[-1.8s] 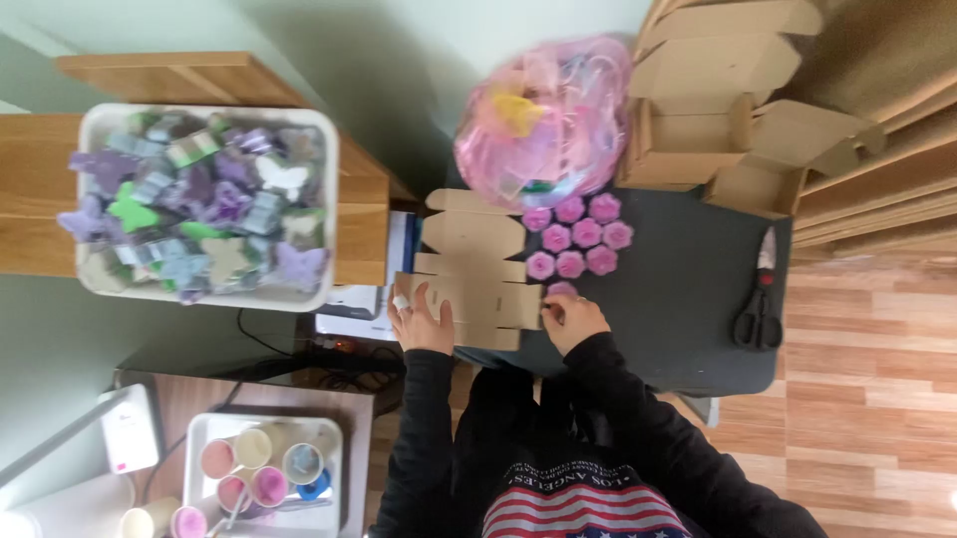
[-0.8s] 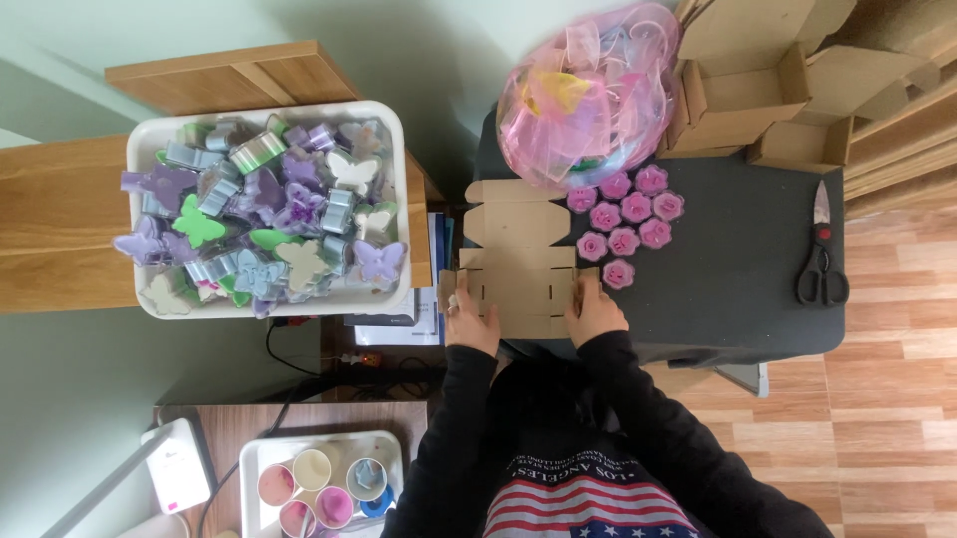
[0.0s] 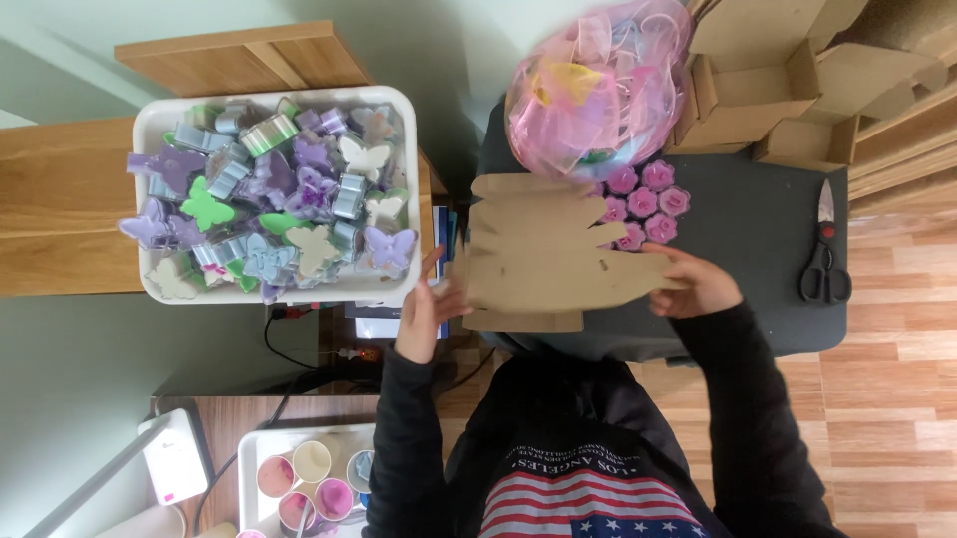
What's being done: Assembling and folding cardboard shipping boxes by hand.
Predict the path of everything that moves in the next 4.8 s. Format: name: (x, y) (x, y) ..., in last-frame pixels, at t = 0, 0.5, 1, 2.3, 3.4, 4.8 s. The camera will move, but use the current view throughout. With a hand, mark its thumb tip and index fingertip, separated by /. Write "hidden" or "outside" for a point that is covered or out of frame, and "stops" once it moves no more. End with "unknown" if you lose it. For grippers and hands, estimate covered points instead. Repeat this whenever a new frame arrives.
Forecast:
brown cardboard mailer box: (544, 248) (571, 260) (634, 243) (782, 249) (770, 240) (779, 256)
left hand: (415, 279)/(435, 254) (530, 348)/(490, 255) (548, 288)/(550, 275) (694, 264)/(705, 237) (668, 261)/(670, 240) (758, 345)/(714, 256)
right hand: (668, 269)/(639, 249) (693, 305)/(659, 276) (734, 311)/(749, 263) (883, 253)/(827, 245) (911, 237)/(867, 229) (883, 234)/(844, 226)

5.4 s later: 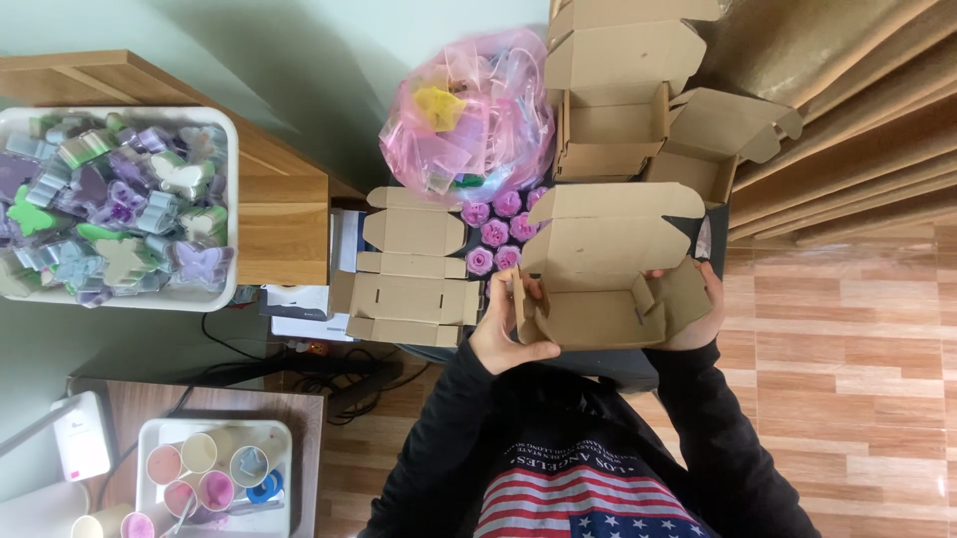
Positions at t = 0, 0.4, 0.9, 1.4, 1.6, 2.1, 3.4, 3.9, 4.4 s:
brown cardboard mailer box: (598, 278) (598, 276) (592, 275) (589, 269) (592, 269) (590, 274) (596, 268) (578, 284) (579, 275)
left hand: (557, 358)/(529, 284) (557, 337)/(520, 261) (566, 334)/(507, 271) (570, 339)/(522, 265) (574, 342)/(538, 262) (573, 348)/(552, 277) (562, 321)/(559, 279) (540, 296)/(524, 286) (538, 306)/(520, 284)
right hand: (709, 268)/(666, 267) (704, 268)/(676, 250) (699, 271)/(672, 255) (697, 267)/(676, 263) (656, 276)/(644, 263) (610, 297)/(627, 264) (628, 295)/(645, 249) (616, 290)/(633, 277) (614, 301)/(635, 273)

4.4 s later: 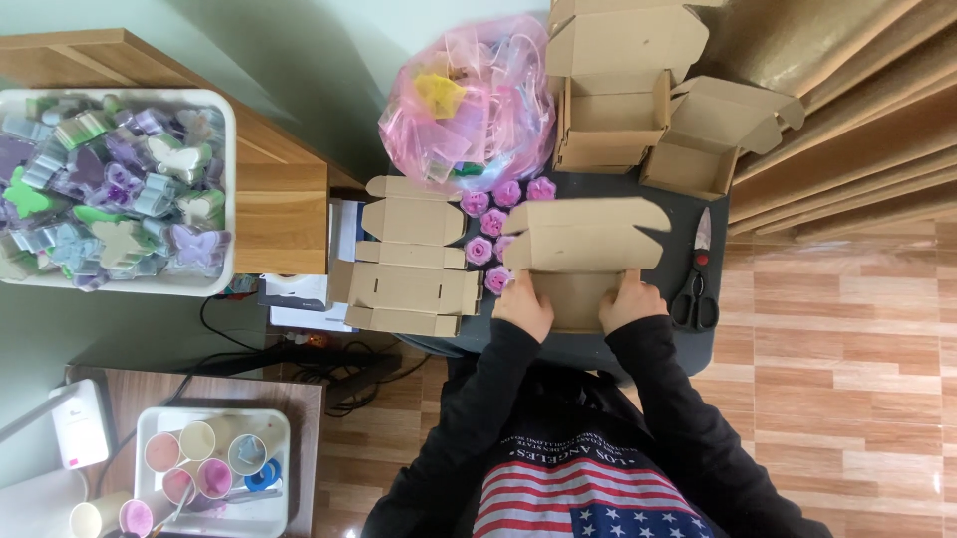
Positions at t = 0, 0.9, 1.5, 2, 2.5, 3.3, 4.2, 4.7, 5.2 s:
brown cardboard mailer box: (579, 271) (584, 268) (587, 266) (594, 261) (708, 226) (701, 170) (724, 140) stops
left hand: (538, 302)/(520, 279) (575, 344)/(542, 249) (573, 345)/(541, 256) (588, 334)/(542, 233) (683, 285)/(646, 200) (683, 234)/(638, 186) (630, 238)/(621, 207) (425, 274)/(407, 250) (377, 310)/(336, 279)
right hand: (614, 297)/(635, 269) (633, 295)/(631, 255) (621, 305)/(638, 257) (617, 295)/(642, 254) (723, 258)/(743, 240) (736, 193)/(746, 181) (687, 203)/(702, 190) (482, 280)/(486, 268) (460, 306)/(472, 289)

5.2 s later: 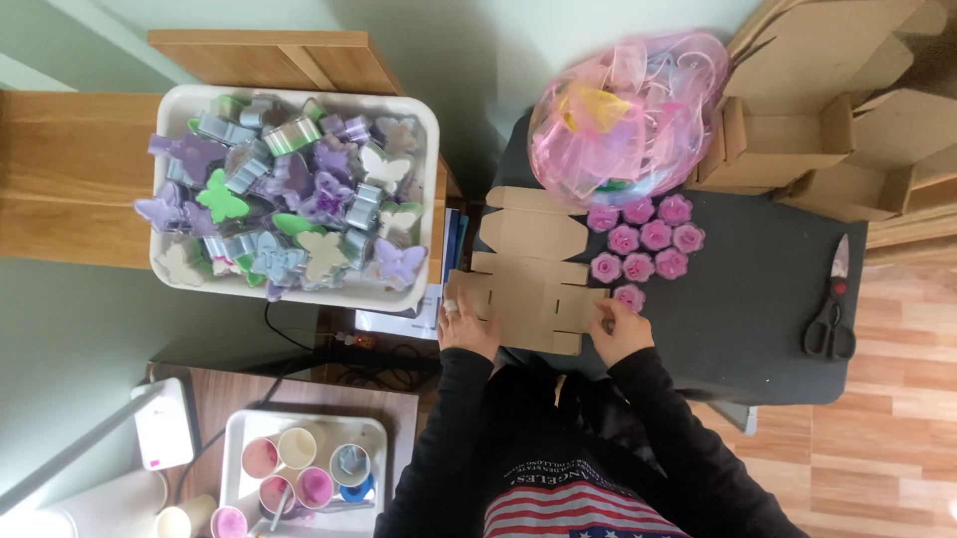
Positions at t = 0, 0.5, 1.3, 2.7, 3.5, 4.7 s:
brown cardboard mailer box: (529, 271) (534, 272) (549, 271) (780, 287) (801, 293) (766, 310)
left hand: (497, 319)/(457, 285) (471, 304)/(460, 293) (491, 294)/(452, 247) (703, 308)/(675, 255) (696, 293)/(689, 266) (607, 272)/(649, 283)
right hand: (591, 320)/(600, 303) (591, 320)/(601, 311) (672, 297)/(665, 280) (896, 373)/(910, 308) (942, 345)/(878, 292) (893, 433)/(888, 291)

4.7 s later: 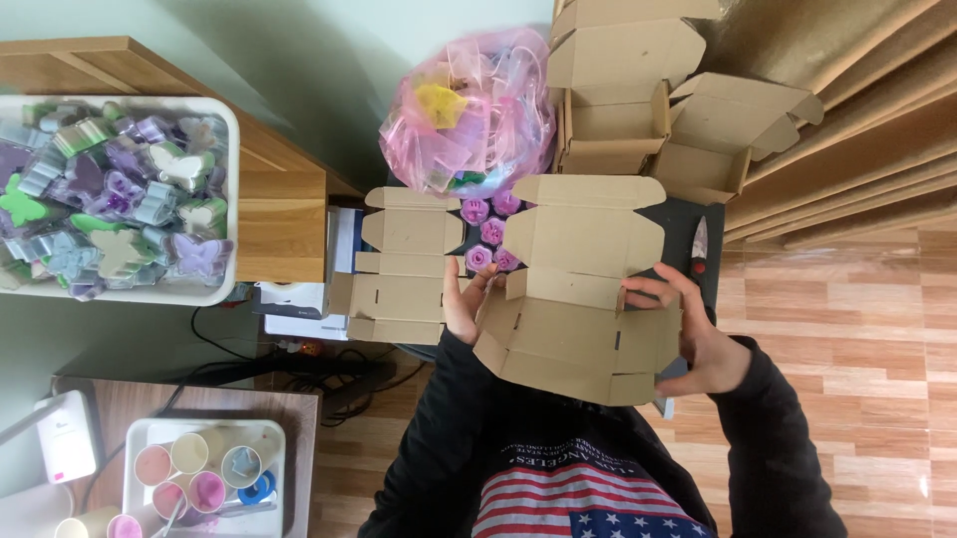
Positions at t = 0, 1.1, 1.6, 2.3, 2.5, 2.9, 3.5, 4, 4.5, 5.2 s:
brown cardboard mailer box: (574, 287) (586, 280) (611, 272) (611, 272) (612, 271) (626, 261) (618, 258) stops
left hand: (449, 260)/(493, 268) (479, 264)/(509, 268) (554, 370)/(533, 277) (563, 318)/(514, 254) (559, 323)/(494, 250) (562, 357)/(543, 307) (585, 331)/(544, 303) (581, 330)/(524, 260) (587, 340)/(537, 294) (589, 341)/(502, 251)
right hand: (660, 398)/(659, 261) (640, 325)/(691, 252) (688, 296)/(721, 239) (682, 290)/(704, 244) (684, 292)/(709, 246) (693, 293)/(725, 243) (712, 299)/(726, 237) (683, 317)/(730, 246) (681, 332)/(726, 243) (677, 327)/(726, 237)

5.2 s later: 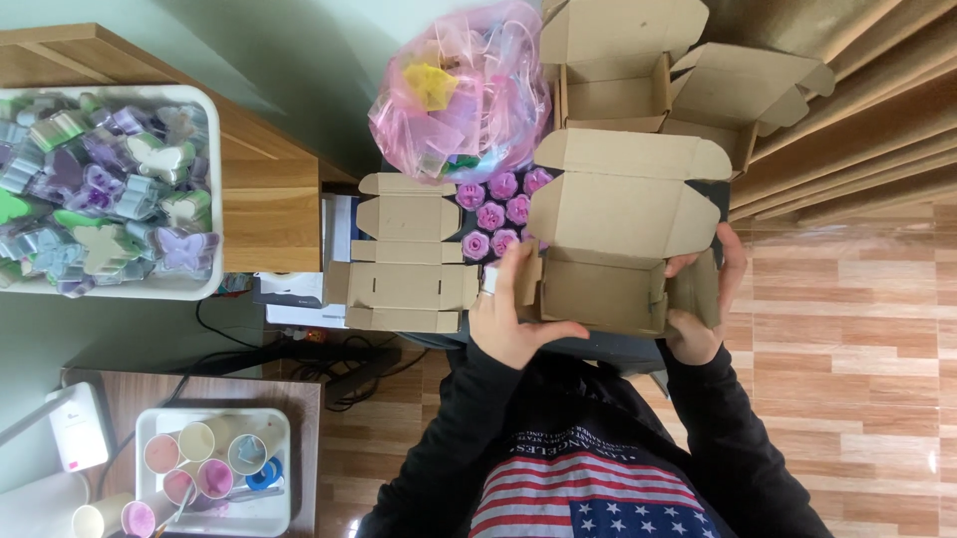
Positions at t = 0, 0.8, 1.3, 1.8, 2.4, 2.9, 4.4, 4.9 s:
brown cardboard mailer box: (610, 251) (612, 259) (611, 258) (582, 268) (569, 268) (562, 257) (594, 259) (583, 249)
left hand: (585, 331)/(494, 241) (578, 342)/(555, 269) (574, 331)/(555, 265) (545, 298)/(533, 255) (535, 295)/(516, 267) (521, 288)/(503, 253) (576, 309)/(529, 243) (577, 336)/(537, 255)
right hand: (676, 315)/(725, 222) (680, 314)/(716, 224) (674, 318)/(718, 234) (653, 319)/(705, 240) (637, 320)/(666, 257) (606, 311)/(636, 249) (619, 278)/(642, 241) (629, 289)/(623, 241)

